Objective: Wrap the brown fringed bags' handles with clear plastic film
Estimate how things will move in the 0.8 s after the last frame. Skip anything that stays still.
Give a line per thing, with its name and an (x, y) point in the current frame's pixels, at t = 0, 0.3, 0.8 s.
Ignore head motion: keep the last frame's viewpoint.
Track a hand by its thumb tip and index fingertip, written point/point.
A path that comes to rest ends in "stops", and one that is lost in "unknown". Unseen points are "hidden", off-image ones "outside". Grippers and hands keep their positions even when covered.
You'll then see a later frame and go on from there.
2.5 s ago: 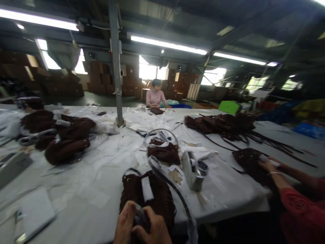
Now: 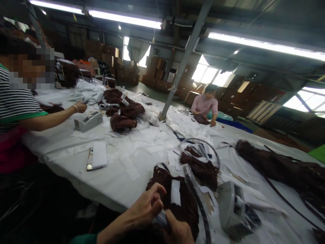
coiled bag strap in clear plastic film: (160, 219) (158, 211) (161, 214)
left hand: (167, 200)/(166, 199) (160, 184)/(158, 193) (161, 192)/(161, 200)

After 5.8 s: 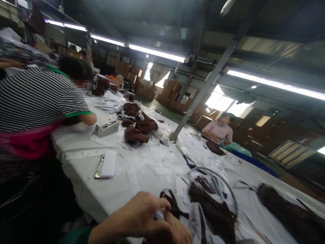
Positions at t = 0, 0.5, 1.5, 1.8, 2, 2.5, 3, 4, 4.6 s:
coiled bag strap in clear plastic film: (159, 217) (156, 195) (181, 184) (190, 179) (190, 181) (193, 186) (196, 196) (197, 208) (186, 206)
left hand: (169, 228)/(171, 212) (165, 178)/(161, 183) (189, 161)/(183, 159) (188, 155)/(181, 155) (190, 158)/(187, 160) (197, 165)/(189, 168) (206, 179)/(193, 179) (210, 200)/(201, 196) (195, 218)/(189, 214)

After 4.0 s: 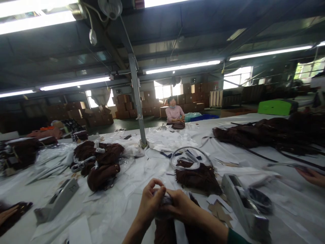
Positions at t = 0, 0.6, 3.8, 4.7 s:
coiled bag strap in clear plastic film: (165, 200) (162, 205) (172, 210) (161, 213)
left hand: (165, 185)/(162, 187) (168, 210)/(165, 210) (170, 206)/(170, 209) (152, 200)/(151, 217)
right hand: (162, 207)/(161, 203) (168, 204)/(166, 204) (179, 211)/(180, 207) (203, 185)/(199, 185)

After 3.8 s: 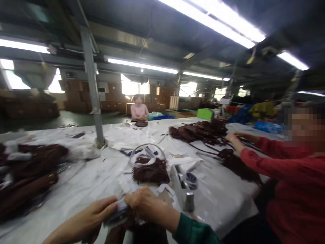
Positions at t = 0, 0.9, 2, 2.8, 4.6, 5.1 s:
coiled bag strap in clear plastic film: (118, 211) (107, 219) (106, 226) (111, 222) (116, 213) (114, 225)
small white and brown cardboard strip: hidden hidden hidden (130, 179) (123, 205) (122, 217)
left hand: (116, 209)/(117, 211) (97, 208)/(94, 228) (97, 217)/(97, 235) (107, 213)/(105, 232) unknown
right hand: (127, 209)/(129, 205) (154, 176)/(152, 176) unknown

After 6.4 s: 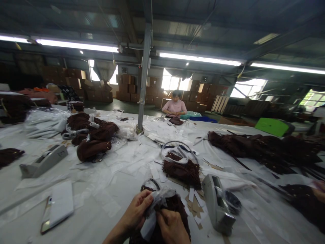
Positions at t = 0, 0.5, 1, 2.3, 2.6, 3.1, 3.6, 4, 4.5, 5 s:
coiled bag strap in clear plastic film: (156, 201) (158, 202) (157, 200) (153, 199) (158, 192) (154, 195) (155, 200) (157, 206) (157, 202) (153, 201)
small white and brown cardboard strip: (158, 211) (150, 194) (150, 193) (156, 195) (159, 185) (155, 188) (158, 198) (159, 206) (158, 202) (154, 199)
left hand: (154, 194)/(155, 199) (155, 202)/(149, 180) unknown
right hand: (158, 210)/(161, 225) (156, 203)/(150, 211) (158, 203)/(156, 215) (158, 192)/(156, 197) (159, 179)/(159, 182) (160, 195)/(154, 188) (158, 204)/(154, 194) (157, 208)/(156, 206) (160, 205)/(156, 188) (159, 195)/(154, 197)

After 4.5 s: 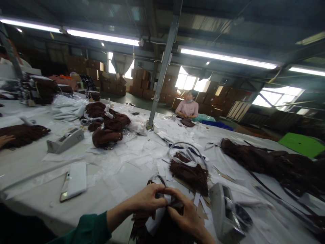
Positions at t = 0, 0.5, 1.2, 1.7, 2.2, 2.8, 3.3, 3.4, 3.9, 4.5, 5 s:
coiled bag strap in clear plastic film: (167, 199) (162, 197) (173, 201) (174, 200) (171, 199) (173, 200) (175, 202) (174, 201) (163, 199) (162, 201) (162, 198)
small white and brown cardboard strip: (167, 199) (164, 195) (165, 200) (166, 199) (163, 200) (166, 201) (167, 203) (167, 203) (169, 207) (168, 211) (171, 205)
piece of clear tape: hidden hidden hidden hidden (242, 230) (240, 243) (238, 242) (238, 241) (184, 227) (170, 214) (173, 209)
left hand: (168, 202)/(173, 200) (166, 198)/(164, 198) (167, 202)/(166, 202) (167, 197)/(164, 202) (164, 198)/(161, 203) (167, 199)/(164, 204) (169, 202)/(165, 205) (168, 202)/(165, 205) (167, 213)/(170, 211) (165, 219)/(170, 206) (168, 208)/(172, 199)
right hand: (169, 203)/(166, 186) (170, 193)/(165, 194) (174, 216)/(166, 199) (248, 220)/(242, 225) (244, 230)/(239, 232) (245, 240)/outside (240, 242)/outside outside (189, 224)/(185, 230) (171, 211)/(170, 226) (174, 211)/(169, 209)

